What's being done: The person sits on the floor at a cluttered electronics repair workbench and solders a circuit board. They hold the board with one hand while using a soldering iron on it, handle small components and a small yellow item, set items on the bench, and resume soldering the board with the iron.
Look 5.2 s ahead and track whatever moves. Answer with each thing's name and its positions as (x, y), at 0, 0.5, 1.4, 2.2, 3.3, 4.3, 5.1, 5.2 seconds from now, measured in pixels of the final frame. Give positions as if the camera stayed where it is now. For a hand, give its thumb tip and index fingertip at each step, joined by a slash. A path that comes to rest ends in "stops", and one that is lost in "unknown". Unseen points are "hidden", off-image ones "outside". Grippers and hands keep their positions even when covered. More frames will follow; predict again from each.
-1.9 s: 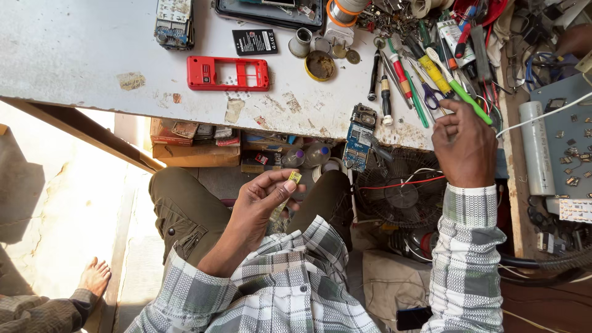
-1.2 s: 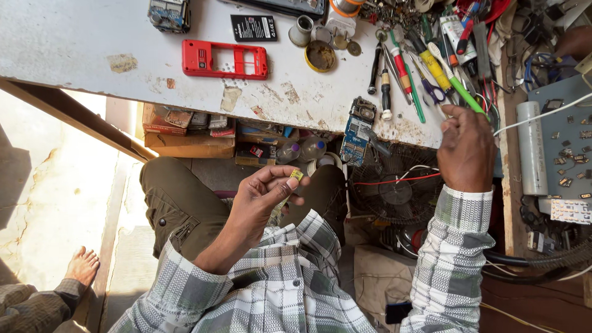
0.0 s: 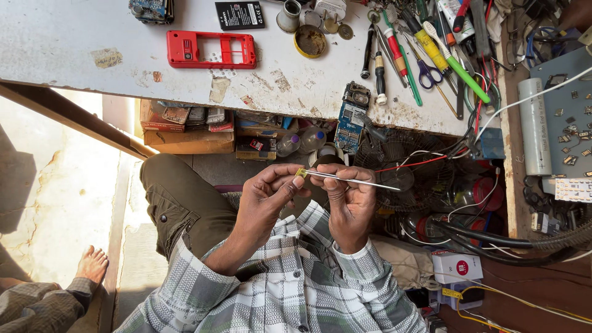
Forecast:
yellow component tape strip: (302, 173) (300, 173) (297, 177) (291, 187) (287, 189) (224, 182) (239, 187) (242, 187)
metal tweezers: (354, 181) (348, 194) (332, 217) (321, 172) (307, 171) (300, 183) (310, 173) (310, 173)
left hand: (297, 181)/(303, 170) (296, 181)/(296, 162) (289, 183)/(292, 179) (287, 194)/(289, 176) (277, 196)/(281, 193) (280, 212)/(286, 199) (278, 199)/(277, 183) (280, 194)/(272, 185)
right hand: (330, 181)/(341, 172) (323, 185)/(332, 181) (315, 199)/(324, 197) (302, 187)/(296, 185) (296, 189)/(291, 192) (302, 188)/(289, 183) (297, 181)/(284, 180) (297, 181)/(284, 180)

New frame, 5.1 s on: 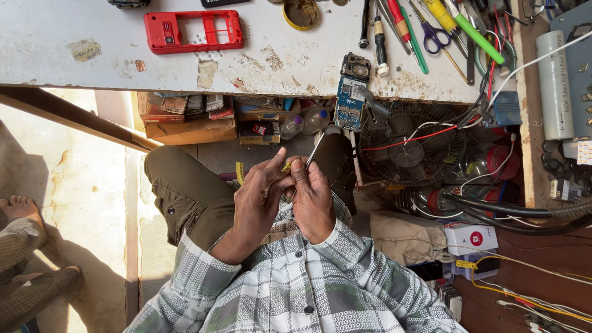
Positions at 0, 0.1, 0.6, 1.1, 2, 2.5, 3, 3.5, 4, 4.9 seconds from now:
yellow component tape strip: (240, 174) (243, 174) (221, 175) (205, 178) outside hidden hidden hidden outside outside
metal tweezers: (313, 154) (313, 153) (311, 159) (302, 167) (316, 199) (332, 184) (344, 186) (325, 182) (333, 180) (420, 55)
left hand: (282, 183)/(280, 167) (283, 177)/(275, 169) (282, 179)/(282, 164) (275, 181)/(277, 164) outside outside unknown
right hand: (300, 163)/(287, 163) (300, 163)/(287, 163) (302, 164)/(289, 161) (299, 165)/(286, 162) (312, 208)/(306, 210) (329, 194)/(324, 197) (349, 186)/(329, 178) (324, 181)/(302, 165) (331, 193)/(313, 178) (460, 58)/(469, 47)

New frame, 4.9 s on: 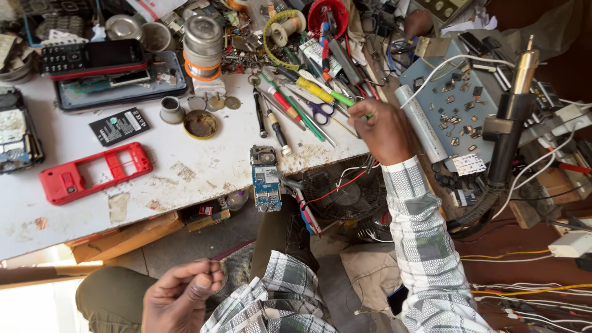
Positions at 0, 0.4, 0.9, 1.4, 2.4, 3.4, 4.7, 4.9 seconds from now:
thin wooden stick: (344, 127) (348, 123) (292, 81) (226, 97) (221, 108) (239, 104) (244, 104) (245, 105)
tiny metal component: hidden (181, 239) (175, 149) (178, 138) (197, 133) (206, 124) stops
left hand: (203, 277)/(204, 260) (178, 246)/(174, 234) (167, 153)/(165, 142) (171, 143)/(170, 130) (196, 140)/(194, 130) (199, 128)/(200, 116) stops
right hand: (347, 121)/(350, 112) (356, 129)/(358, 119) (285, 91)/(273, 75) (217, 107)/(214, 98) (221, 114)/(219, 108) (235, 106)/(230, 99) stops

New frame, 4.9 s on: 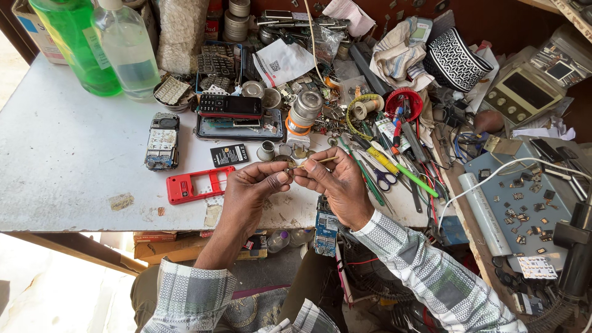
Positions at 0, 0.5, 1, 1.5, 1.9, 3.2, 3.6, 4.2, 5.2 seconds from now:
thin wooden stick: (318, 162) (320, 163) (325, 162) (413, 192) (401, 197) (408, 209) stops
tiny metal component: (290, 172) (290, 171) (292, 170) (286, 177) (282, 179) hidden hidden (283, 309) (267, 301)
right hand: (313, 164)/(313, 159) (314, 163)/(315, 160) (322, 162)/(323, 158) (409, 196)/(407, 179) (404, 207)/(409, 202) outside outside outside outside

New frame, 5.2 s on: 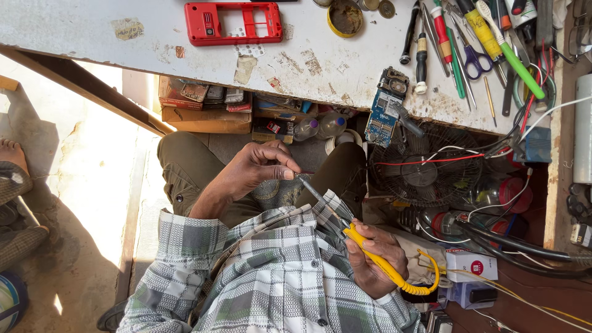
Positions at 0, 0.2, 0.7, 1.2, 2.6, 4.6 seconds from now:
yellow soldering iron: (356, 238) (357, 236) (356, 236) (356, 236) (359, 239) outside
right hand: (351, 242)/(369, 241) (352, 243)/(370, 239) (351, 242)/(370, 238) (352, 243)/(370, 239) (354, 245)/(372, 242) outside

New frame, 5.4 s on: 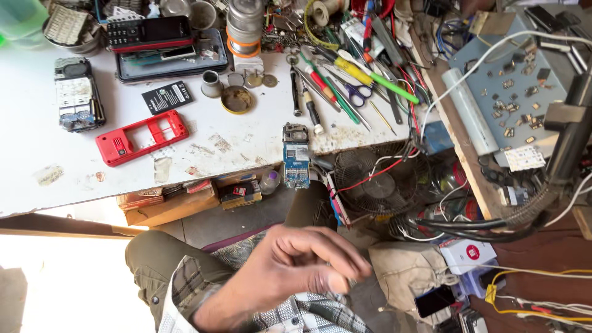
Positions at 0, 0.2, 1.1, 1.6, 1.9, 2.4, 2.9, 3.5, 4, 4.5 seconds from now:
black hot air gun: (574, 116) (574, 116) (574, 116) (574, 116) (574, 116) outside outside (383, 213) (296, 247) (276, 242)
left hand: (338, 283)/(348, 273) (347, 268)/(355, 258) (328, 229)/(340, 204) (274, 230)/(276, 206) (259, 228)/(257, 206) (238, 232)/(233, 236) (248, 211)/(256, 183) (235, 218)/(255, 190) (250, 235)/(269, 201) (288, 277)/(263, 216)

